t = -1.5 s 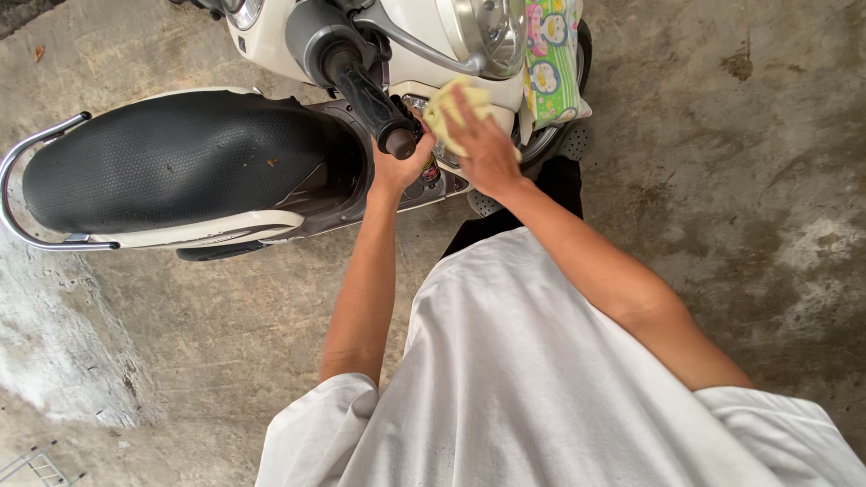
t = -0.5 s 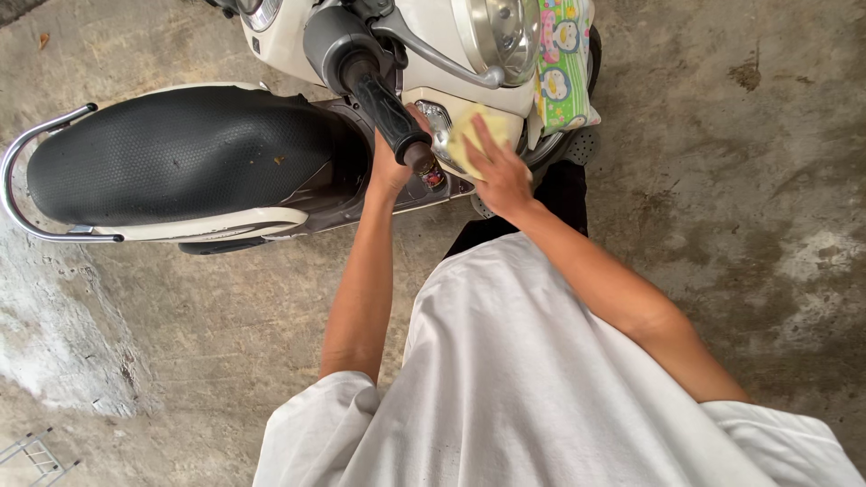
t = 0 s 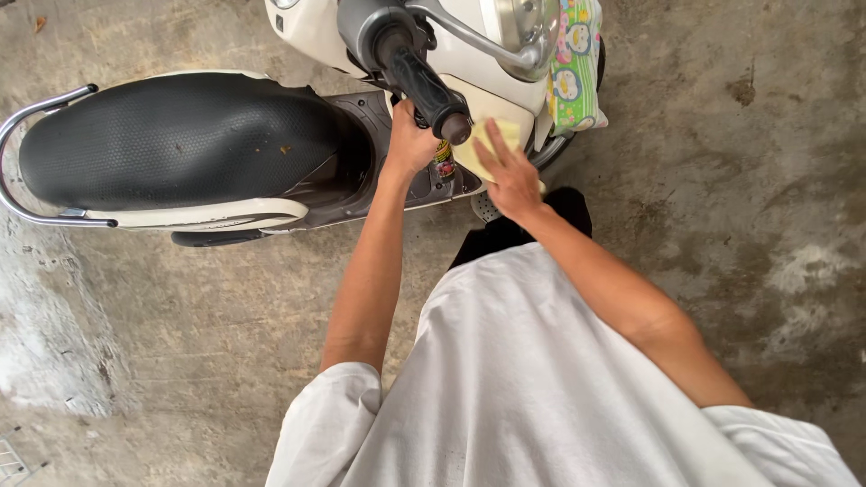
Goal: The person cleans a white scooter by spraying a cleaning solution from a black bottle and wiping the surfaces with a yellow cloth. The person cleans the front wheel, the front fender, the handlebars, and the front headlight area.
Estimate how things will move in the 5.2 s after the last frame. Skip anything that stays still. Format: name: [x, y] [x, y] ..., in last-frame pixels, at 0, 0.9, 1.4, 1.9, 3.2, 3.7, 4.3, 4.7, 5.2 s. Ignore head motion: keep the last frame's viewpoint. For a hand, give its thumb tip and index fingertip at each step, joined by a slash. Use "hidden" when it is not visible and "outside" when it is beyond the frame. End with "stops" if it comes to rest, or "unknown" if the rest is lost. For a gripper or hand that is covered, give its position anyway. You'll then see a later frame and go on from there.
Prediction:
yellow cloth: [490, 149] [517, 176] [504, 177] [494, 145] [510, 208] [516, 209] [503, 150] [497, 155] [467, 144]
black spray bottle: [441, 157] [449, 144] [451, 149] [453, 154] [450, 182] [444, 174] [438, 187] [415, 209] [418, 214]
left hand: [457, 121]/[444, 120] [461, 110]/[447, 98] unknown
right hand: [494, 179]/[473, 145] [518, 197]/[507, 171] [514, 190]/[486, 172] [491, 169]/[484, 142] [513, 198]/[515, 172] [518, 199]/[522, 172] [499, 155]/[506, 122] [487, 172]/[485, 139] [467, 162]/[458, 135]

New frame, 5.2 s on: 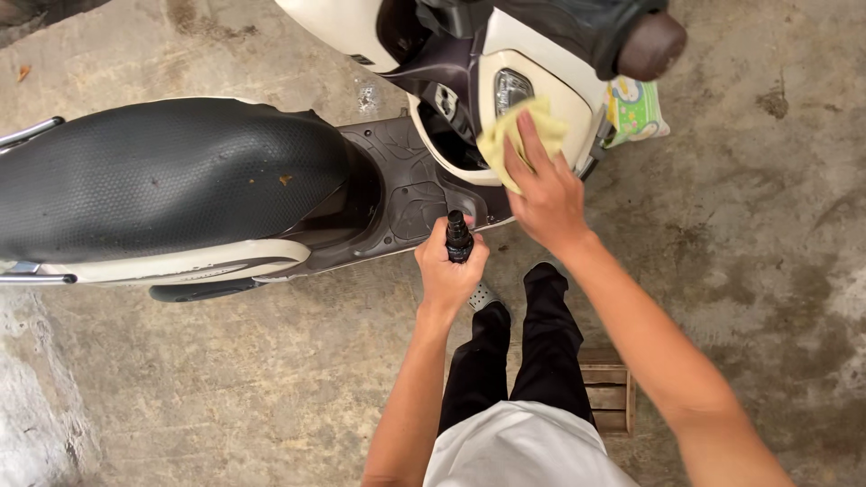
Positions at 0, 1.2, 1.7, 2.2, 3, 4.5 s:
yellow cloth: [521, 141] [504, 133] [500, 115] [533, 177] [536, 209] [551, 162]
black spray bottle: [459, 238] [444, 249] [454, 251] [455, 256] [480, 166] [483, 124]
left hand: [478, 234]/[469, 222] [463, 244]/[457, 231] [472, 250]/[465, 236] [472, 257]/[466, 242] [506, 160]/[501, 157] [504, 124]/[502, 123]
right hand: [519, 167]/[509, 128] [512, 163]/[493, 126] [510, 160]/[483, 114] [527, 196]/[519, 174] [519, 220]/[540, 192] [559, 139]/[577, 116]

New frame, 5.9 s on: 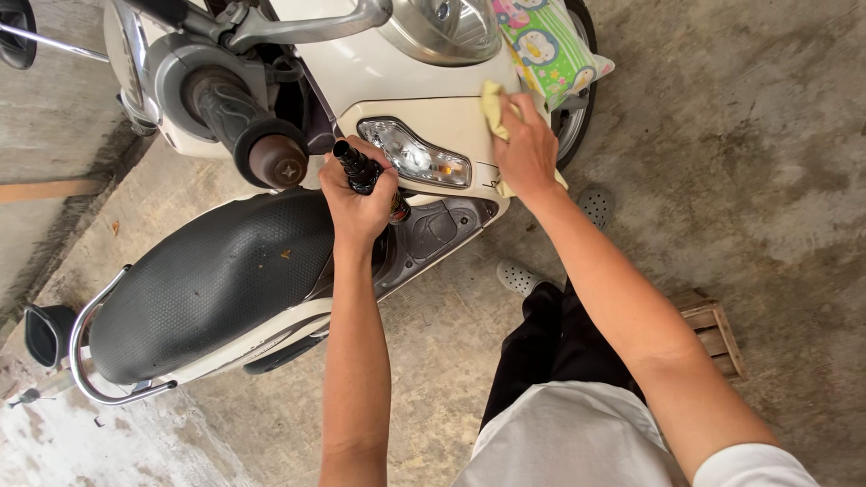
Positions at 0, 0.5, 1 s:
yellow cloth: [501, 122] [412, 118] [501, 118]
right hand: [495, 129]/[494, 99] [409, 150]/[393, 107] [497, 125]/[493, 111]

